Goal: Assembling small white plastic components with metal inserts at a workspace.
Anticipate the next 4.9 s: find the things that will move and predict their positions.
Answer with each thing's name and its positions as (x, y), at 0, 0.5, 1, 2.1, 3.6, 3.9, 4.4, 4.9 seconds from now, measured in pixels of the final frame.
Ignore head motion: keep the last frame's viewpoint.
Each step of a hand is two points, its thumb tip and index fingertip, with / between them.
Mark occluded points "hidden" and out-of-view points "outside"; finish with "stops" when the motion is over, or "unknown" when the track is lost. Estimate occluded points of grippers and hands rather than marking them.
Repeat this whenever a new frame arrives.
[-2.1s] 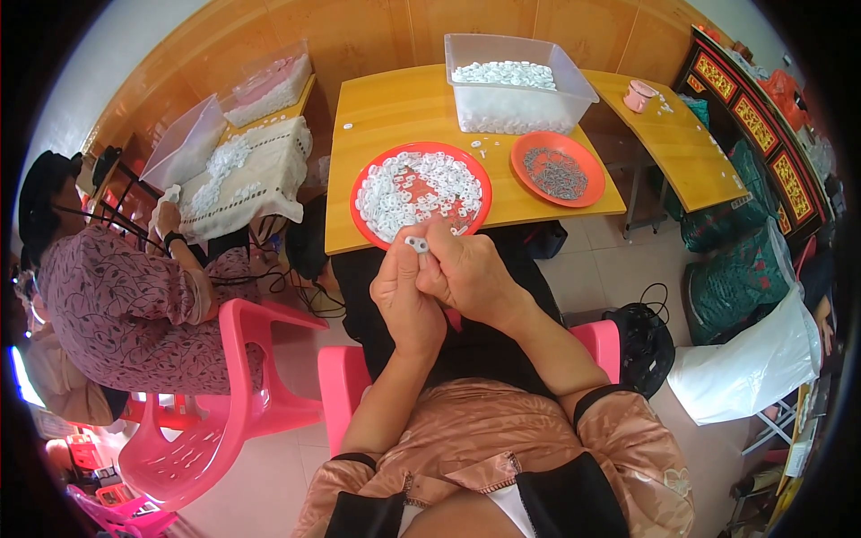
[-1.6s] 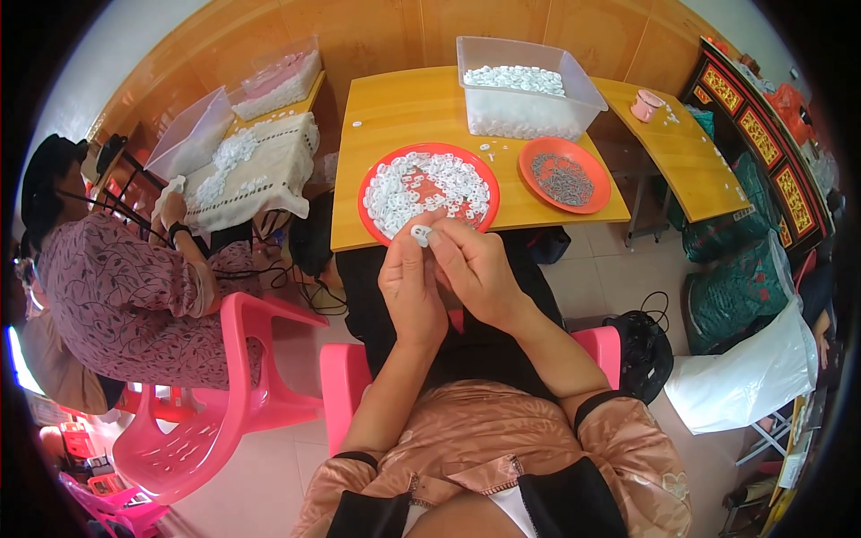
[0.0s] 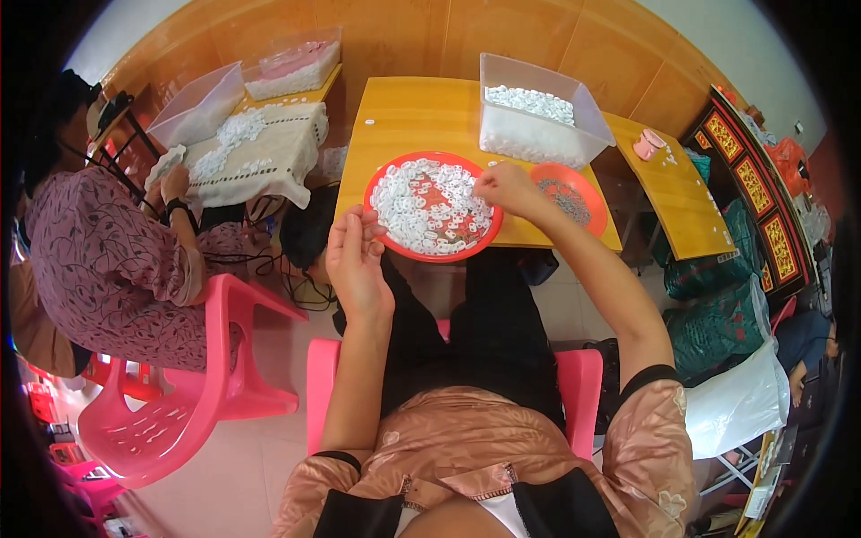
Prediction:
left hand: (351, 219)/(361, 209) (352, 219)/(360, 210) (369, 221)/(377, 213) (450, 217)/(446, 213) (435, 256)/(436, 242) stops
right hand: (483, 181)/(487, 188) (476, 206)/(478, 206) (468, 211)/(476, 209) (488, 226)/(483, 218) (474, 257)/(470, 237) stops

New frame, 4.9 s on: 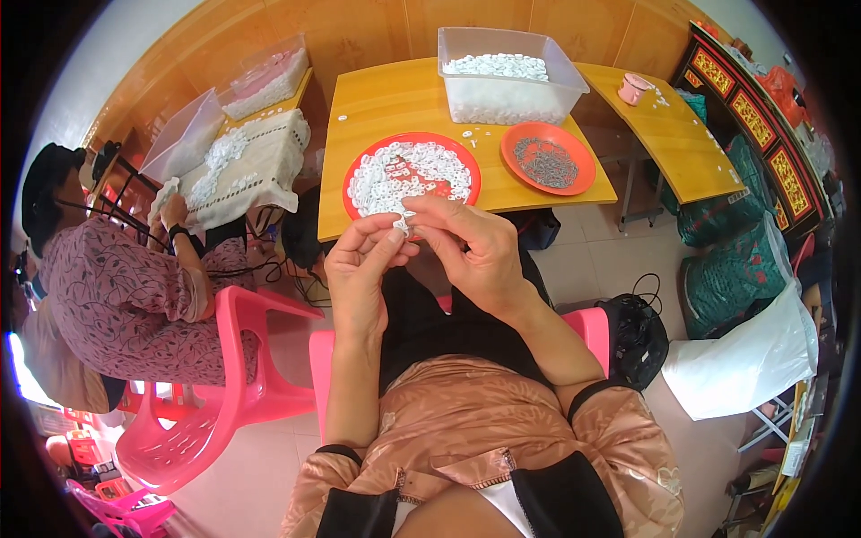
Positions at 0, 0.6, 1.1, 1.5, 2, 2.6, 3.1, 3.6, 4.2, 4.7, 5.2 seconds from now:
small white plastic inner piece: (400, 226) (401, 227) (403, 227) (404, 228) (411, 225) (405, 222) (404, 223) (384, 215) (339, 210) (379, 212) (400, 219)
right hand: (431, 226)/(420, 201) (433, 222)/(421, 202) (433, 225)/(427, 197) (432, 224)/(424, 200) (433, 224)/(442, 207) (434, 223)/(433, 212) (426, 228)/(427, 224) (433, 207)/(427, 204) (418, 209)/(417, 210) (419, 205)/(416, 210) (427, 214)/(419, 218)

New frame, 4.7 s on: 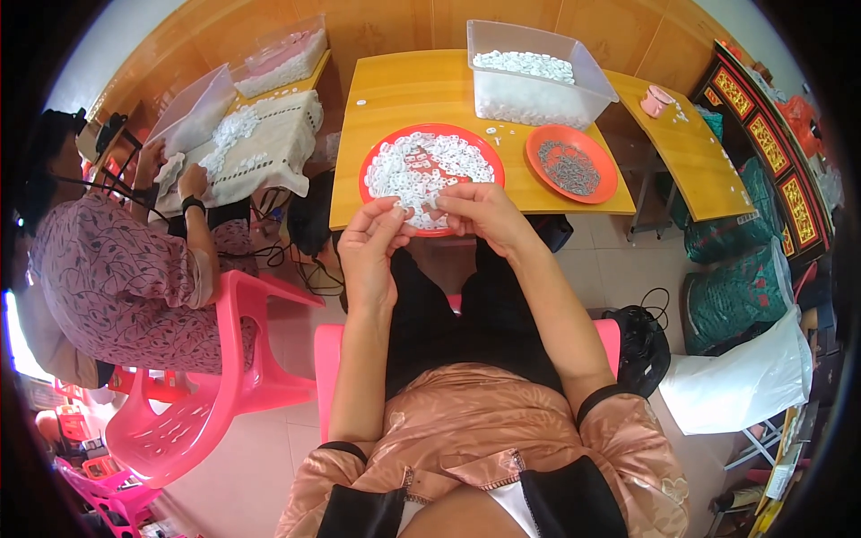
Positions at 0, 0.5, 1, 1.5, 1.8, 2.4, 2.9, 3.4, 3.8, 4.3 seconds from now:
small white plastic inner piece: (402, 206) (427, 216) (442, 225) (446, 248) (447, 237) (435, 229) (441, 236) (445, 229) (437, 235) (437, 251)
small white plastic oval shell: (433, 203) (440, 212) (450, 218) (452, 243) (450, 231) (436, 223) (442, 230) (445, 226) (438, 231) (438, 247)
left hand: (399, 210)/(397, 200) (426, 221)/(423, 210) (443, 230)/(438, 215) (452, 256)/(465, 226) (458, 246)/(464, 218) (430, 227)/(439, 204) (433, 237)/(451, 211) (432, 234)/(444, 210) (431, 241)/(438, 214) (430, 255)/(443, 228)
right hand: (443, 202)/(439, 206) (456, 213)/(446, 216) (465, 221)/(459, 222) (465, 242)/(465, 251) (466, 233)/(462, 247) (444, 249)/(453, 240) (449, 249)/(456, 226) (452, 248)/(454, 233) (451, 252)/(452, 236) (441, 270)/(450, 242)

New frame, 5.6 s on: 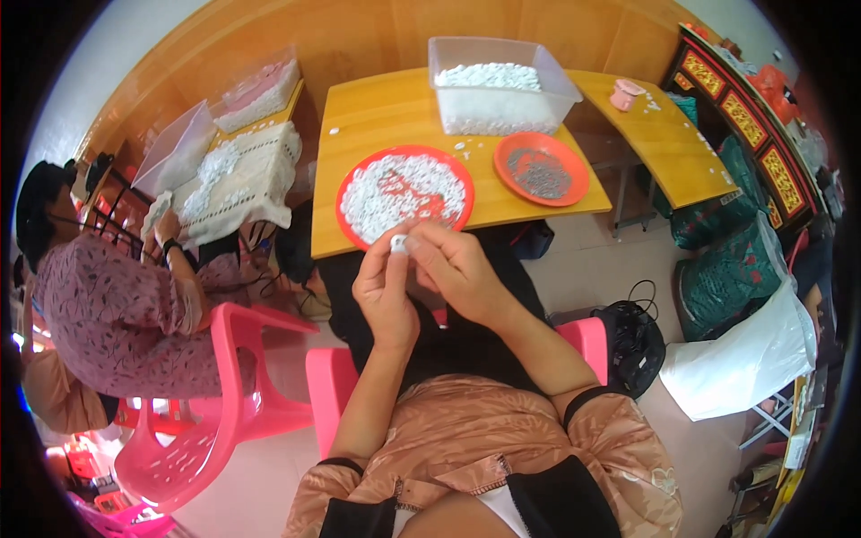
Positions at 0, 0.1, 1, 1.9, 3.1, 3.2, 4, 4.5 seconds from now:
left hand: (394, 249)/(400, 228) (397, 251)/(400, 229) (333, 234)/(346, 225) (367, 235)/(369, 226) (360, 232)/(365, 225) (363, 232)/(367, 226) (411, 242)/(412, 227) (397, 251)/(394, 238)
right hand: (416, 245)/(414, 258) (416, 245)/(409, 263) (489, 91)/(497, 105) (423, 222)/(433, 219) (437, 212)/(444, 201) (437, 214)/(444, 203) (422, 236)/(415, 230) (412, 237)/(412, 227)

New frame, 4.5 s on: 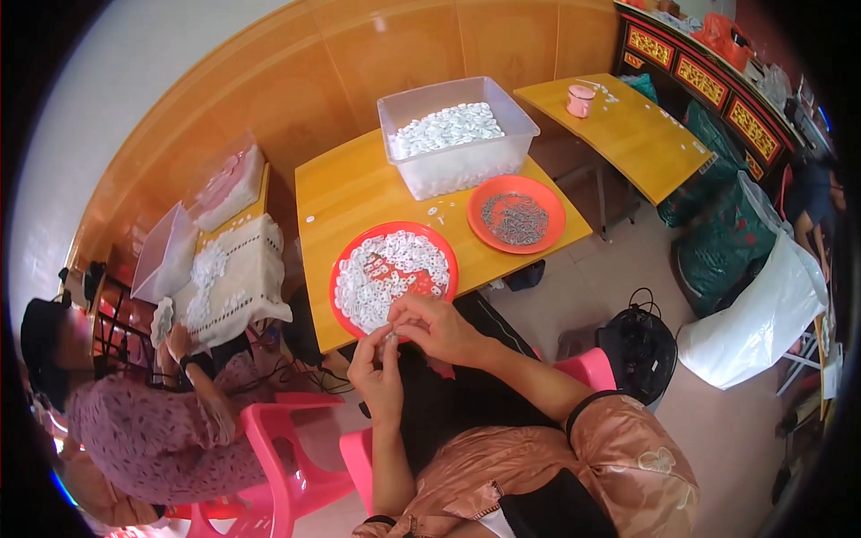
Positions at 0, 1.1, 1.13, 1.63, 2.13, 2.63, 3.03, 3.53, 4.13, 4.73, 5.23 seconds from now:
small white plastic inner piece: (387, 335) (380, 343) (382, 346) (385, 366) (396, 369) (394, 371) (397, 368) (404, 367) (404, 355) stops
tiny metal spring: hidden (388, 336) (388, 339) (392, 365) (403, 368) (400, 369) (402, 366) (405, 364) hidden hidden hidden
left hand: (395, 338)/(390, 327) (381, 348)/(378, 334) (381, 349)/(378, 334) (385, 372)/(383, 356) (395, 374)/(393, 360) (394, 375)/(390, 361) (396, 372)/(392, 361) (403, 369)/(401, 359) (404, 360)/(401, 350) (405, 357)/(390, 330) (403, 358)/(388, 331)
right hand: (406, 327)/(403, 318) (393, 336)/(390, 341) (396, 335)/(393, 340) (404, 365)/(400, 365) (414, 366)/(411, 365) (412, 368)/(411, 367) (412, 364)/(409, 363) (416, 364)/(415, 364) (416, 237)/(425, 239) (435, 251)/(429, 252) (410, 273)/(406, 273)

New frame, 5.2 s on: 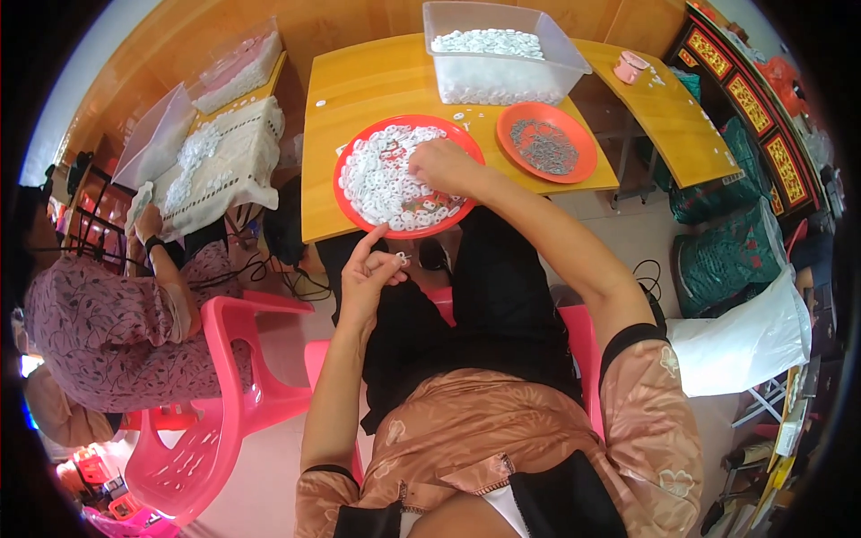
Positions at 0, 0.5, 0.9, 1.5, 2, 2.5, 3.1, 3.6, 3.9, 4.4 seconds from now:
small white plastic inner piece: (402, 258) (390, 235) (407, 234) (410, 238) (404, 239) (434, 252) (411, 245) (407, 242) (404, 242) (401, 238)
small white plastic oval shell: hidden (423, 148) (420, 197) (426, 221) (424, 222) (424, 228) (414, 230) (415, 224) (413, 223) (408, 230)
left hand: (401, 261)/(390, 229) (383, 236)/(386, 220) (400, 240)/(404, 225) (407, 243)/(406, 228) (405, 245)/(399, 228) (432, 256)/(428, 240) (409, 252)/(405, 235) (407, 248)/(401, 235) (405, 247)/(397, 236) (403, 247)/(387, 228)
right hand: (425, 174)/(420, 174) (433, 156)/(427, 152) (437, 186)/(424, 185) (441, 227)/(432, 207) (441, 226)/(425, 206) (440, 231)/(423, 218) (433, 233)/(418, 218) (438, 226)/(428, 214) (436, 228)/(429, 214) (430, 235)/(426, 212)

